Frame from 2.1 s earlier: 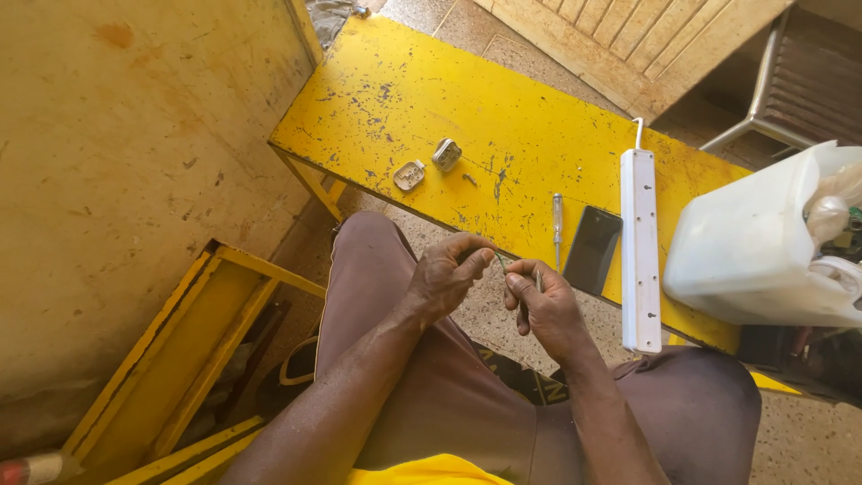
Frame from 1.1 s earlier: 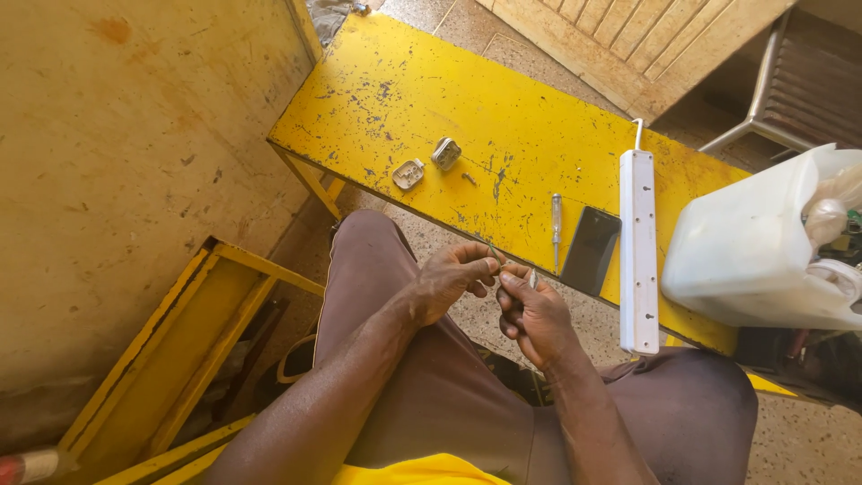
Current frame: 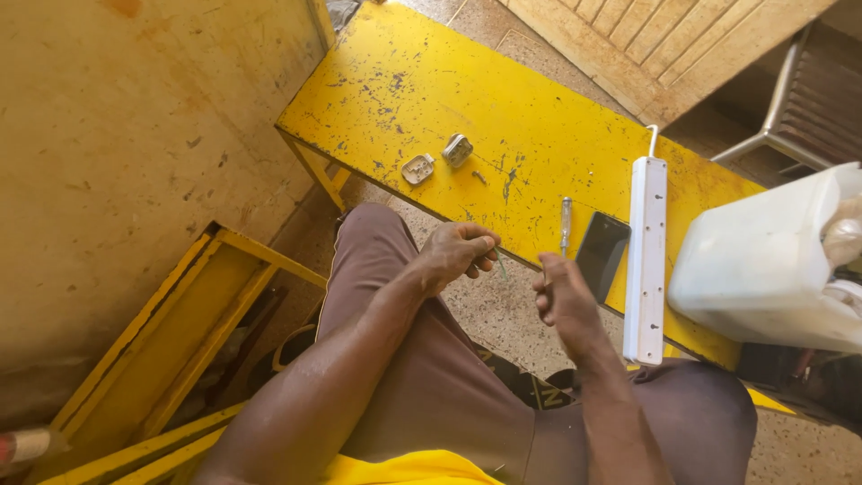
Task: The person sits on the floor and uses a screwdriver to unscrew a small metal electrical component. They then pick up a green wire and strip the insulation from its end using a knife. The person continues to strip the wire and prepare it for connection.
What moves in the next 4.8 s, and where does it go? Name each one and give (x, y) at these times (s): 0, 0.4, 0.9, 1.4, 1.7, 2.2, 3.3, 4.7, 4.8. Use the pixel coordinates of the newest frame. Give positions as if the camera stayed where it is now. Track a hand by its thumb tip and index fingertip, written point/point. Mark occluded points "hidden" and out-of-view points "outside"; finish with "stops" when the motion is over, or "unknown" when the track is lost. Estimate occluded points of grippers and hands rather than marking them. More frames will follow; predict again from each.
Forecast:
short green wire with copper core: (500, 263) (495, 242) (488, 222) stops
small metal knife blade: (535, 260) (535, 242) (503, 217) (488, 219) (489, 217) (492, 218) (501, 245) (495, 227) (493, 228)
left hand: (490, 243)/(496, 242) (490, 227)/(495, 223) (483, 212)/(489, 210) stops
right hand: (548, 255)/(537, 260) (540, 247)/(537, 236) (505, 216)/(502, 204) (494, 220)/(490, 217) (496, 217)/(489, 213) (497, 221)/(490, 219) (509, 243)/(498, 241) (504, 224)/(493, 220) (504, 226)/(493, 221)

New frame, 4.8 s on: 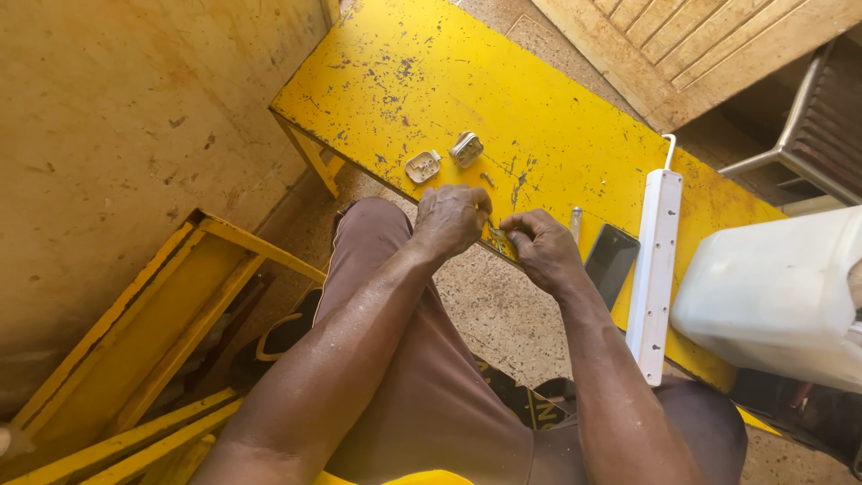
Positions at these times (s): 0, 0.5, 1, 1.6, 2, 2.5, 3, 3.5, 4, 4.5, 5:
short green wire with copper core: (490, 230) (494, 233) (495, 231) (526, 278) (536, 301) (533, 306) (531, 307) (531, 305) (528, 305) (528, 305) (530, 317)
small metal knife blade: (498, 236) (507, 247) (525, 273) (572, 297) (574, 311) (574, 311) (574, 311) (573, 310) (565, 309) (577, 317) hidden
left hand: (485, 215)/(488, 216) (485, 215)/(489, 218) (485, 217)/(488, 219) (506, 277)/(510, 273) (527, 307)/(535, 297) (527, 313)/(533, 309) (520, 310)/(526, 303) (518, 310)/(525, 304) (519, 314)/(525, 307) (516, 311)/(520, 304) (522, 322)/(527, 313)
right hand: (510, 234)/(499, 229) (515, 250)/(508, 242) (535, 279)/(526, 264) (546, 286)/(541, 285) (543, 300)/(542, 300) (544, 307)/(535, 298) (545, 309)/(533, 298) (545, 309)/(531, 298) (545, 302)/(529, 296) (552, 305)/(539, 305) (545, 316)/(536, 316)

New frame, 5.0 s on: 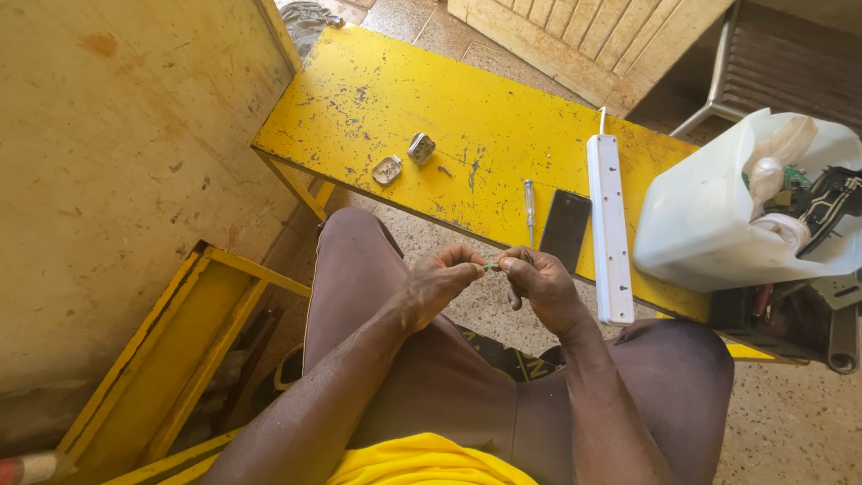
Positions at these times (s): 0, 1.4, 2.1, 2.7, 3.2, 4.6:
short green wire with copper core: (490, 267) (496, 263) (483, 264) (478, 266) (460, 252) (474, 262)
left hand: (482, 271)/(487, 263) (492, 263)/(494, 260) (479, 262)/(486, 265) (475, 260)/(476, 265) (454, 239)/(459, 246) (474, 247)/(477, 252)
right hand: (503, 263)/(497, 266) (504, 263)/(496, 264) (491, 265)/(485, 270) (479, 267)/(475, 278) (491, 265)/(482, 276) (478, 263)/(470, 286)

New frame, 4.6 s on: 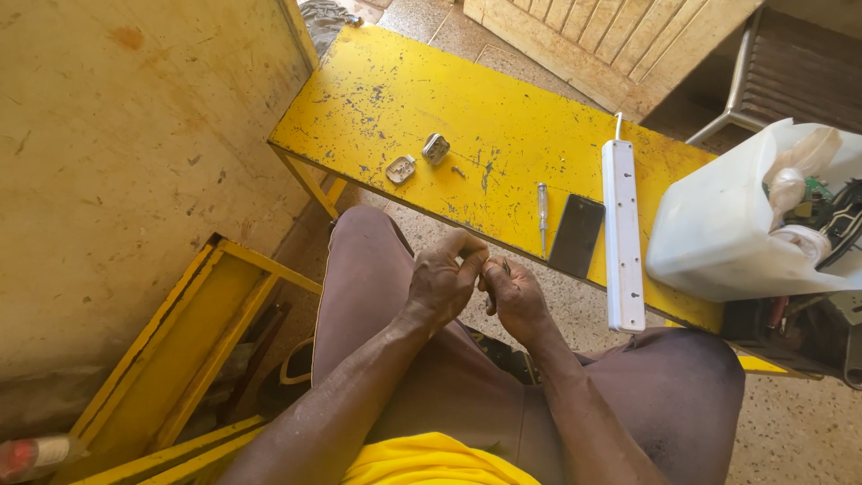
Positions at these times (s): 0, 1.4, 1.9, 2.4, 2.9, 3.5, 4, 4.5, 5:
short green wire with copper core: (483, 263) (466, 240) (480, 245) (465, 245) (486, 256) (483, 265) (484, 257) (484, 255) (497, 249)
small metal knife blade: hidden (500, 249) (522, 242) (508, 200) stops
left hand: (484, 248)/(487, 253) (468, 231)/(471, 220) (479, 242)/(479, 234) (456, 232)/(457, 224) (483, 254)/(488, 244) (482, 256)/(483, 252) (480, 255)/(483, 250) (479, 255)/(480, 248) (474, 252)/(478, 250)
right hand: (487, 264)/(479, 287) (468, 249)/(461, 247) (491, 241)/(485, 248) (500, 215)/(510, 200) (482, 261)/(484, 251) (482, 273)/(485, 270) (489, 266)/(487, 270) (494, 264)/(490, 269) (501, 260)/(489, 264)

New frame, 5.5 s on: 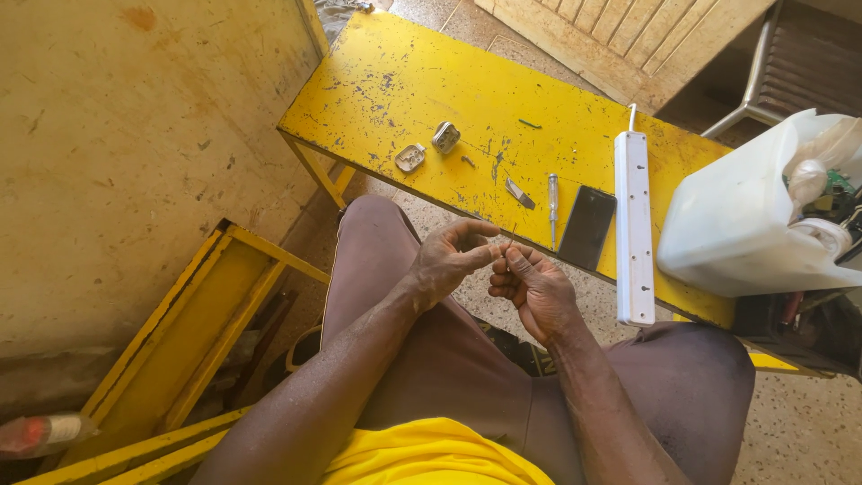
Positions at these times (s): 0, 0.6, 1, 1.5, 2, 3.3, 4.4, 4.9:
left hand: (499, 251)/(500, 229) (488, 243)/(489, 240) (489, 238)/(492, 235) (500, 248)/(508, 234) (497, 256)/(499, 252) stops
right hand: (513, 251)/(502, 249) (507, 254)/(501, 250) (521, 249)/(515, 248) (512, 255)/(504, 252) (506, 260)/(507, 256) (505, 262)/(503, 261) (506, 265)/(498, 272) (515, 260)/(508, 261)

